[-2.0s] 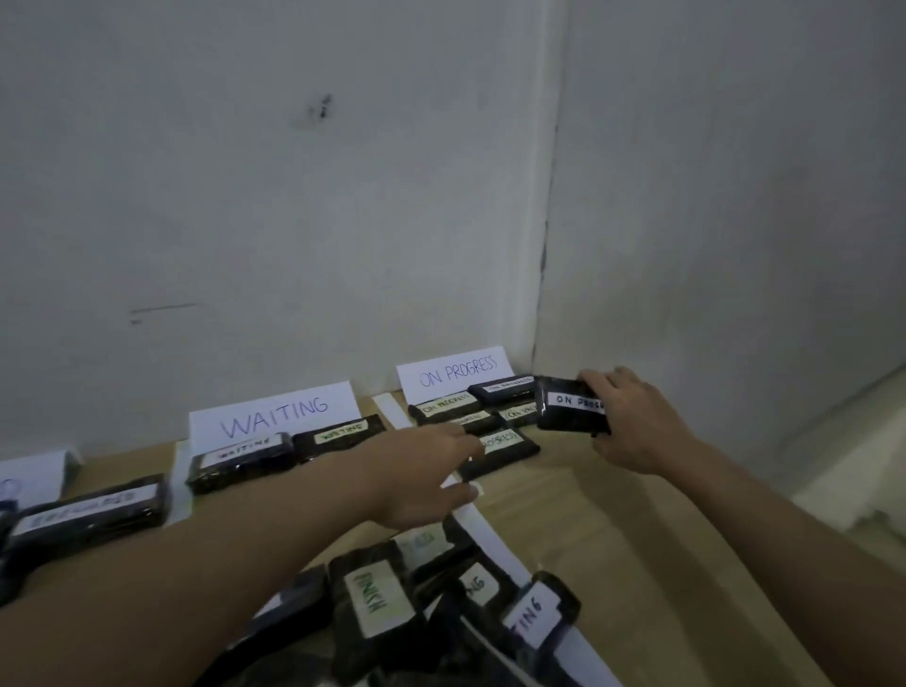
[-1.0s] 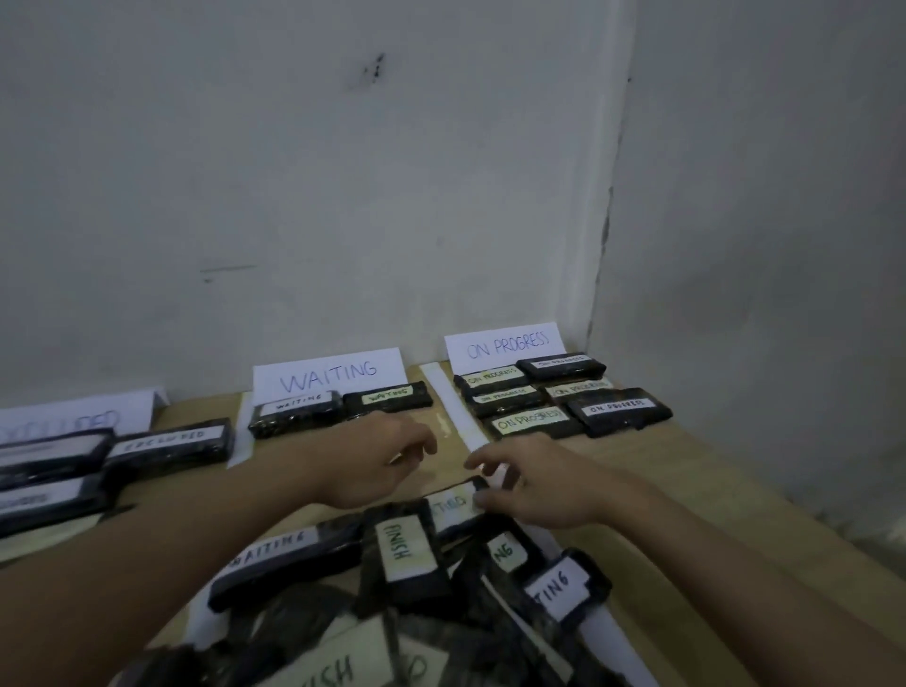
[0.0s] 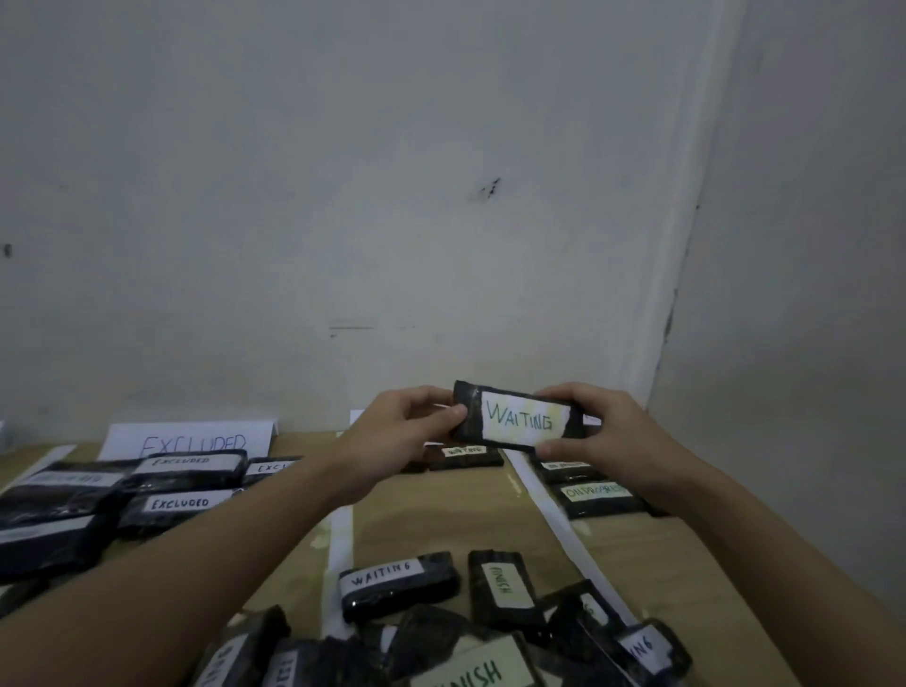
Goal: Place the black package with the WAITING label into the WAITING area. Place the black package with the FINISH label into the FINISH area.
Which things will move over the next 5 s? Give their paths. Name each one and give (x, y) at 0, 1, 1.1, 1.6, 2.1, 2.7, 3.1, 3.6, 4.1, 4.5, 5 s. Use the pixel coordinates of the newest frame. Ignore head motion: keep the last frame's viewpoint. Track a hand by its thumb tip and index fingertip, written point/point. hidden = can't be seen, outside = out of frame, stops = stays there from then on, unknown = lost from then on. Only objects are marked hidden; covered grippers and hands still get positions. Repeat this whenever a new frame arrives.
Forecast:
black package with pale green WAITING label: (518, 418) (394, 483) stops
black package with white WAITING label: (399, 584) (399, 584) (399, 584) (399, 527) (487, 438) (475, 471) (483, 474) stops
black package with FINISH label: hidden (208, 630) (208, 630) (208, 630) (208, 630) (208, 630) (208, 630) (208, 610) (207, 447) (145, 460) outside
left hand: (461, 408)/(470, 402) (332, 481)/(345, 476) (331, 486)/(347, 480) (347, 485)/(364, 477) (386, 506)/(399, 475) (297, 484)/(317, 471) (204, 511)/(235, 495) (160, 528)/(191, 498) (146, 442)/(165, 431) (77, 437)/(93, 433) outside
right hand: (535, 450)/(530, 399) (404, 503)/(402, 451) (393, 509)/(386, 461) (417, 540)/(388, 489) (504, 451)/(492, 413) (487, 474)/(464, 439) (238, 577)/(249, 571) (217, 619)/(223, 577) (234, 438)/(229, 394) (149, 519)/(152, 426) outside

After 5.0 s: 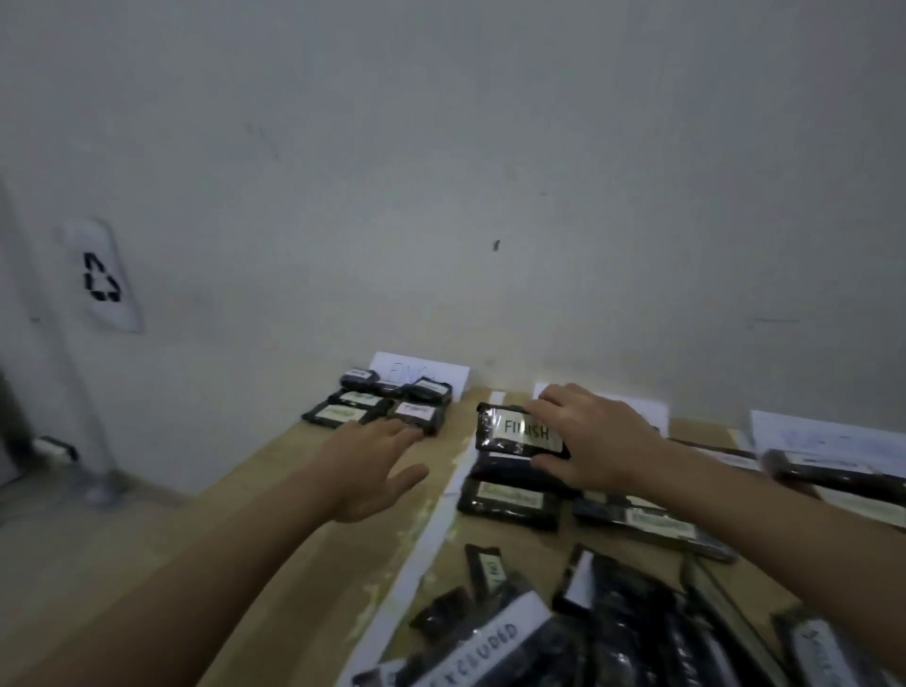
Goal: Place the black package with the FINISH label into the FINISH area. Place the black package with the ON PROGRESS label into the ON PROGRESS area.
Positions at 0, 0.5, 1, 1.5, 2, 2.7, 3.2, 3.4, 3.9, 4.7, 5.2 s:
black package with FINISH label: (521, 431) (384, 439) stops
narrow black package with yellow ON PROGRESS label: (488, 571) (488, 571) (488, 571) (482, 572) (504, 426) (668, 389) outside outside outside outside outside
left hand: (435, 463)/(429, 423) (303, 505)/(326, 468) (322, 498)/(333, 471) (428, 527)/(439, 494) (472, 431)/(491, 431) (657, 409)/(662, 397) outside outside outside outside outside
right hand: (522, 447)/(516, 395) (379, 450)/(389, 427) (400, 470)/(398, 455) (494, 551)/(455, 545) (557, 407)/(552, 401) (682, 462)/(696, 444) outside outside outside outside outside

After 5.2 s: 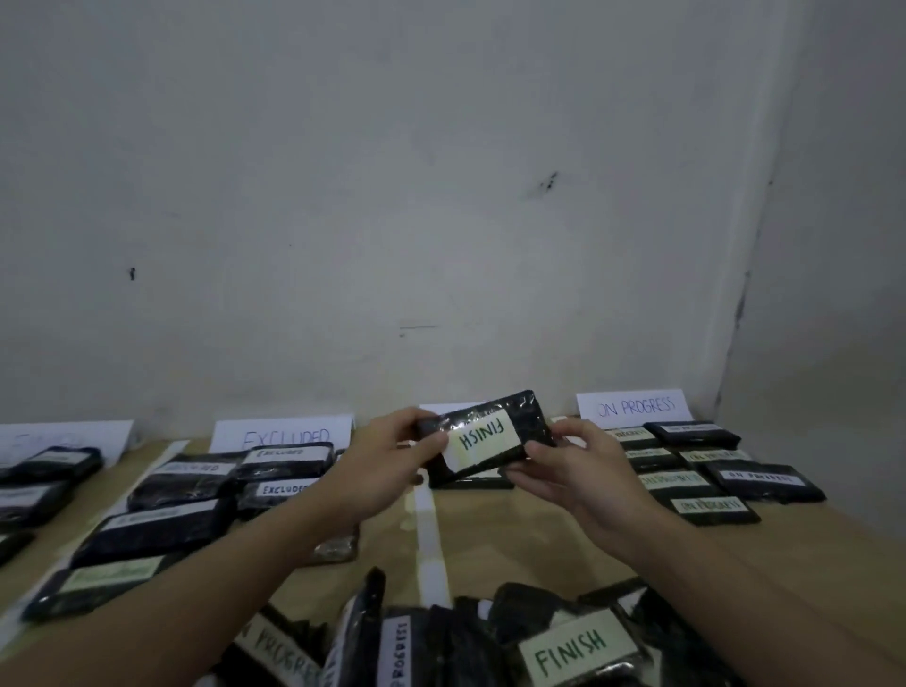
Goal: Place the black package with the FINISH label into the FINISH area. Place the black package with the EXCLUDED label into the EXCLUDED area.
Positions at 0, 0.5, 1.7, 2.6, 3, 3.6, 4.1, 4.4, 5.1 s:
wide black package with FINISH label: (484, 436) (411, 433) outside outside outside stops
black package with white EXCLUDED label: outside outside outside outside outside outside outside (216, 447) (81, 544)
left hand: (442, 428)/(452, 427) (361, 430)/(363, 423) outside outside outside outside outside (175, 430)/(192, 417) outside/(33, 517)
right hand: (524, 447)/(536, 425) (463, 449)/(480, 419) outside outside outside outside (11, 663)/outside (218, 504)/(212, 396) (38, 597)/(78, 497)

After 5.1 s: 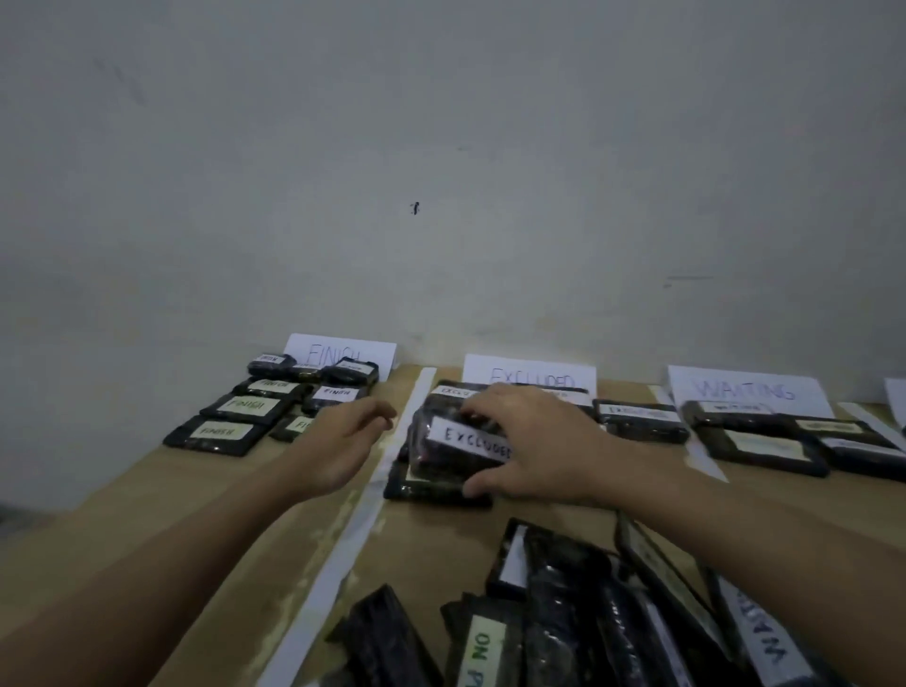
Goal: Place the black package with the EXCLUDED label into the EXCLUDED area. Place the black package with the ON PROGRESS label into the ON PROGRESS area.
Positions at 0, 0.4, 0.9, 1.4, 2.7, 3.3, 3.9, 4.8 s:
black package with white EXCLUDED label: (464, 446) (399, 503) (409, 511) stops
thin black package with yellow ON PROGRESS label: (672, 584) (672, 584) (672, 584) (672, 584) outside outside outside outside
left hand: (383, 416)/(397, 414) (340, 454)/(355, 442) (379, 446)/(396, 427) (588, 472)/(599, 455) outside outside outside outside
right hand: (452, 485)/(453, 405) (388, 538)/(394, 466) (446, 493)/(438, 458) (695, 523)/(624, 532) outside outside outside outside

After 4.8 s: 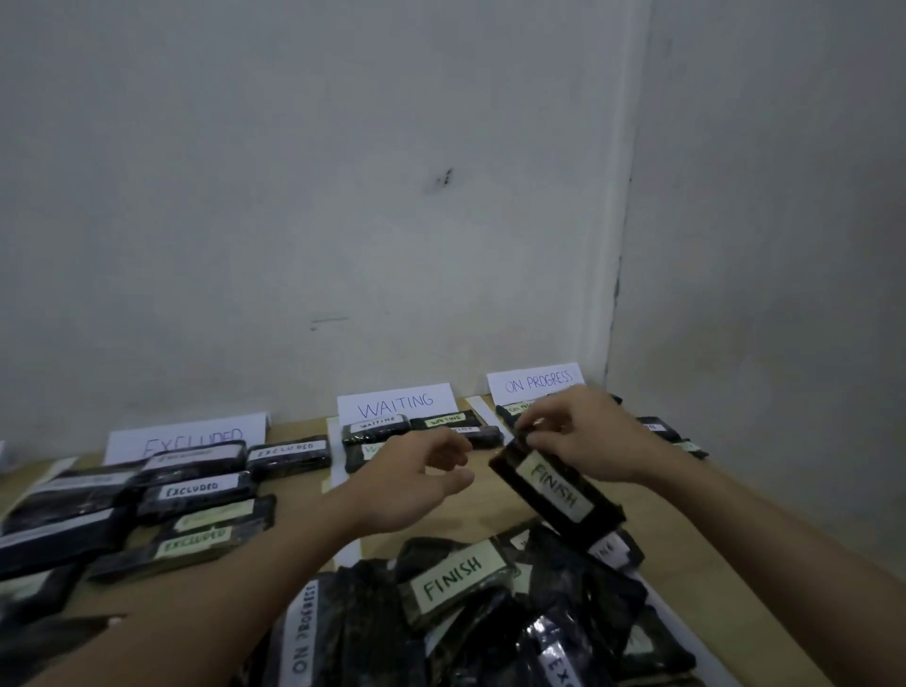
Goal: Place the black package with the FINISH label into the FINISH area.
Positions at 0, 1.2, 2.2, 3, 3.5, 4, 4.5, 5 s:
long black package with FINISH label: (556, 492) (39, 440) outside outside stops
small black package with large FINISH label: (457, 578) (457, 578) (457, 578) (457, 578) (457, 578) (442, 553) (299, 500) outside
left hand: (474, 464)/(478, 443) (88, 515)/(74, 473) outside outside (220, 536)/(249, 483) (359, 549)/(373, 512) (220, 514)/(229, 520) outside
right hand: (526, 431)/(513, 430) outside/(52, 401) outside outside (311, 525)/(303, 508) (439, 585)/(400, 516) (287, 551)/(271, 472) outside

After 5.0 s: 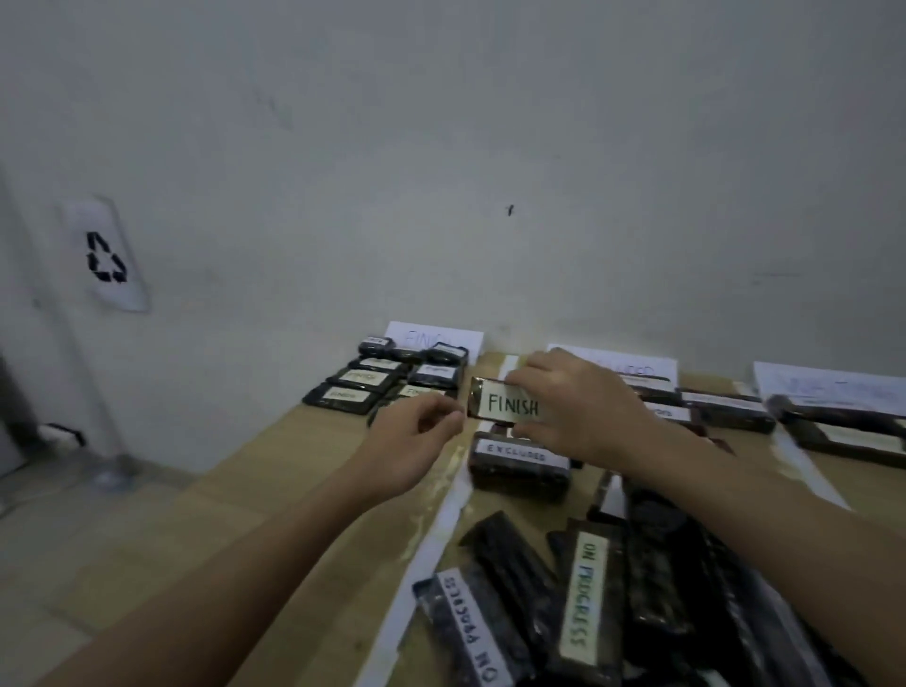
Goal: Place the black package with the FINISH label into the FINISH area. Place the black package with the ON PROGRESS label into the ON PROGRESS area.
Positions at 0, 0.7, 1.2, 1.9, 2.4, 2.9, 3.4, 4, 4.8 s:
small black package with large FINISH label: (507, 402) (465, 386) (456, 391) (479, 401) (479, 401) (479, 401) (479, 401) hidden hidden
large black package with white ON PROGRESS label: (751, 615) (751, 615) (751, 615) (751, 615) (778, 489) (774, 442) (879, 473) outside outside
left hand: (463, 414)/(471, 415) (413, 456)/(430, 439) (416, 458)/(429, 442) (677, 473)/(679, 448) (767, 462)/(742, 499) (729, 449)/(753, 435) outside outside outside
right hand: (506, 424)/(496, 369) (448, 385)/(471, 377) (458, 382)/(456, 375) (704, 542)/(712, 504) (832, 536)/(818, 501) (884, 516)/(898, 501) outside outside outside

